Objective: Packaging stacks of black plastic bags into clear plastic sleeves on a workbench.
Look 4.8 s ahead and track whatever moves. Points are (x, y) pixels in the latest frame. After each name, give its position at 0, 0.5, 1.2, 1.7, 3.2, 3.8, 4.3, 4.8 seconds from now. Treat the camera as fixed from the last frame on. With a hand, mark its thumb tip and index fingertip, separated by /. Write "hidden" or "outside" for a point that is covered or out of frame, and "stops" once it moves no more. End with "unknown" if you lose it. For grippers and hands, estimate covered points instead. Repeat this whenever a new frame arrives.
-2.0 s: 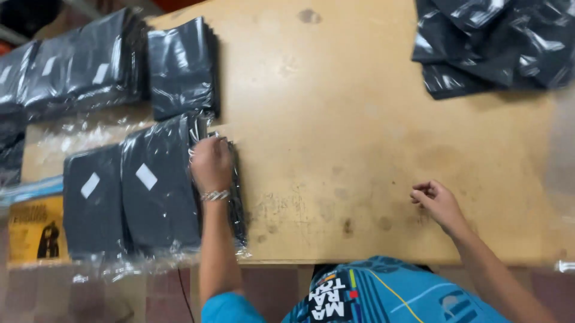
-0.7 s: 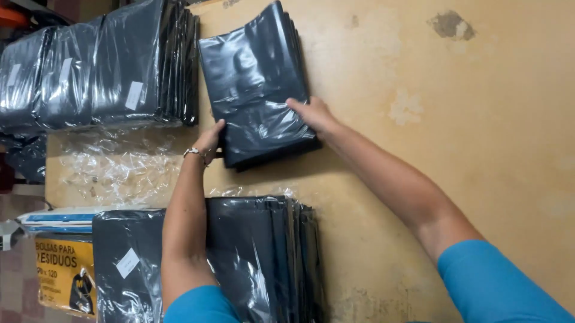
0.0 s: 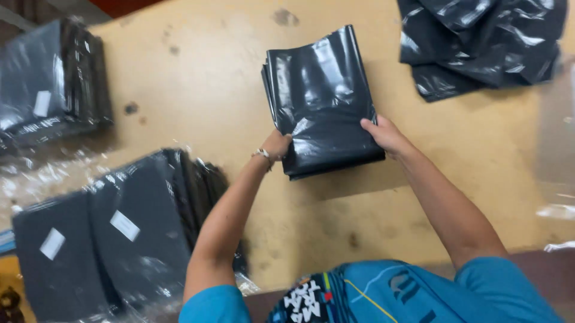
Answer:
stack of folded black plastic bags: (323, 102) (397, 184) (401, 210) (396, 206) (373, 169) (389, 173) stops
left hand: (292, 136)/(287, 138) (380, 245)/(368, 224) (363, 236)/(363, 231) (362, 241)/(365, 235) (340, 245)/(339, 225) (386, 236)/(393, 223) (563, 146)/(563, 138) (563, 128)/(558, 124)
right hand: (356, 117)/(357, 120) (429, 205)/(435, 196) (436, 203)/(443, 210) (434, 203)/(442, 209) (432, 217)/(438, 216) (556, 165)/(559, 159) outside outside

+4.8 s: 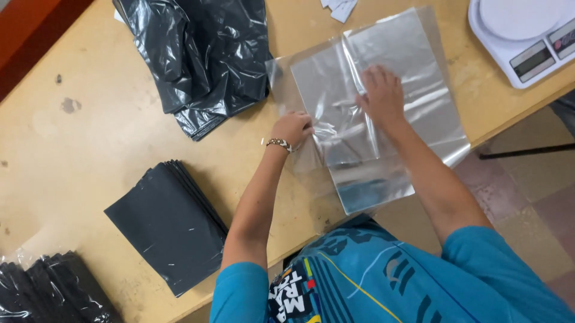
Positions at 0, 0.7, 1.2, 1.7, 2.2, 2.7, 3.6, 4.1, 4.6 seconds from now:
clear plastic sleeve: (325, 109) (318, 108) (321, 101) (322, 108) (323, 103) (341, 106) (336, 107) (254, 149) (150, 245)
left hand: (311, 130)/(308, 127) (285, 115)/(280, 109) (307, 110)/(295, 98) (306, 111)/(299, 105) (305, 112)/(301, 108) (306, 105)/(308, 102) (308, 110)/(298, 109) (212, 170)/(210, 164) (128, 257)/(125, 258)
right hand: (356, 97)/(361, 77) (316, 125)/(321, 124) (313, 119)/(318, 122) (313, 123)/(316, 126) (310, 143)/(313, 139) (305, 182)/(304, 173) (292, 149)/(296, 118) (347, 133)/(318, 134) (228, 151)/(215, 173)

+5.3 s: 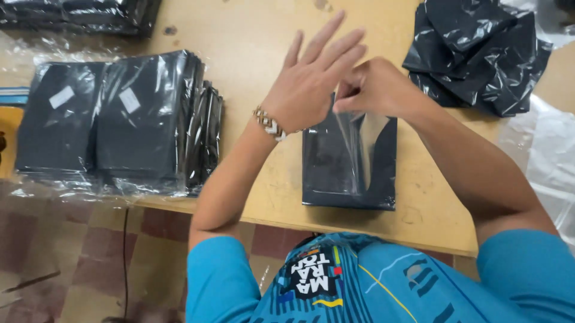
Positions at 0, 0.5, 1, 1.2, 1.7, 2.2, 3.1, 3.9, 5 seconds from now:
clear plastic sleeve: (349, 144) (304, 136) (288, 117) (294, 115) (345, 149) (393, 182) (433, 204) (416, 167) (389, 14)
left hand: (320, 86)/(357, 54) (277, 45)/(271, 56) (261, 40)/(236, 39) (285, 65)/(230, 50) (314, 98)/(294, 98) (359, 117)/(340, 132) (394, 135)/(371, 147) (334, 81)/(334, 93) outside
right hand: (337, 108)/(342, 108) (337, 89)/(325, 96) (313, 78)/(311, 79) (324, 69)/(357, 59) (389, 104)/(387, 106) (434, 126)/(430, 117) (483, 148)/(461, 159) (518, 126)/(517, 114) (428, 7)/(442, 10)

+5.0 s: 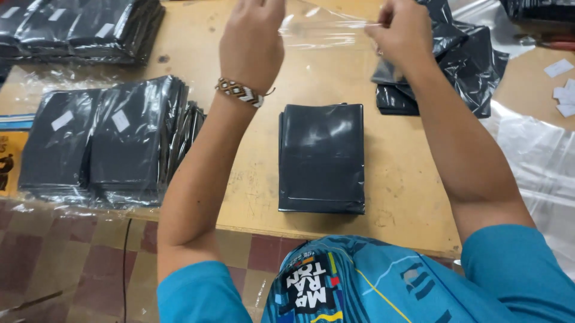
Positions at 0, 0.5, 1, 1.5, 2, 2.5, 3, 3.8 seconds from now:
stack of folded black plastic bags: (322, 158) (322, 158) (322, 158) (322, 158) (322, 158) (332, 155) (333, 152) (326, 148)
clear plastic sleeve: (328, 36) (332, 37) outside (310, 64) (334, 78) (330, 80) (336, 81) (325, 74)
left hand: (263, 26)/(282, 0) (257, 31)/(247, 33) (251, 14)/(255, 21) (283, 118)/(287, 115) (294, 123)/(290, 125) (295, 116)/(297, 118) (302, 114)/(298, 121) (302, 118)/(292, 118)
right hand: (368, 28)/(379, 30) (404, 20)/(416, 18) unknown

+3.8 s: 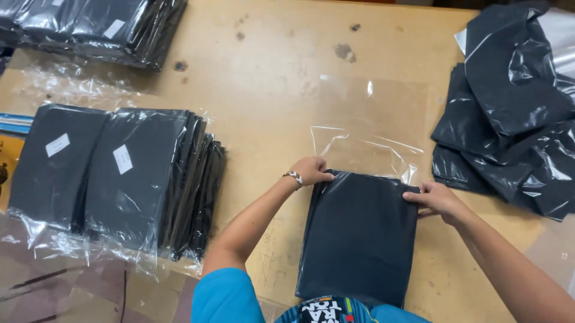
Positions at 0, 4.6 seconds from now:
stack of folded black plastic bags: (359, 237) (371, 282)
clear plastic sleeve: (370, 133) (367, 254)
left hand: (333, 179)/(320, 175) (280, 258)/(276, 275)
right hand: (400, 197)/(418, 198) (433, 282)/(427, 297)

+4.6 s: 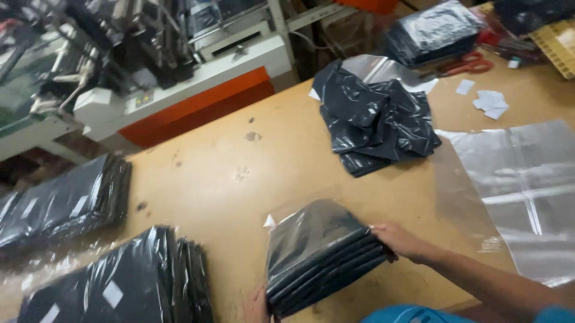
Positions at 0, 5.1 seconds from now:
stack of folded black plastic bags: (323, 254) (292, 225)
clear plastic sleeve: (319, 242) (298, 225)
right hand: (373, 233)/(376, 246) (499, 107)/(499, 103)

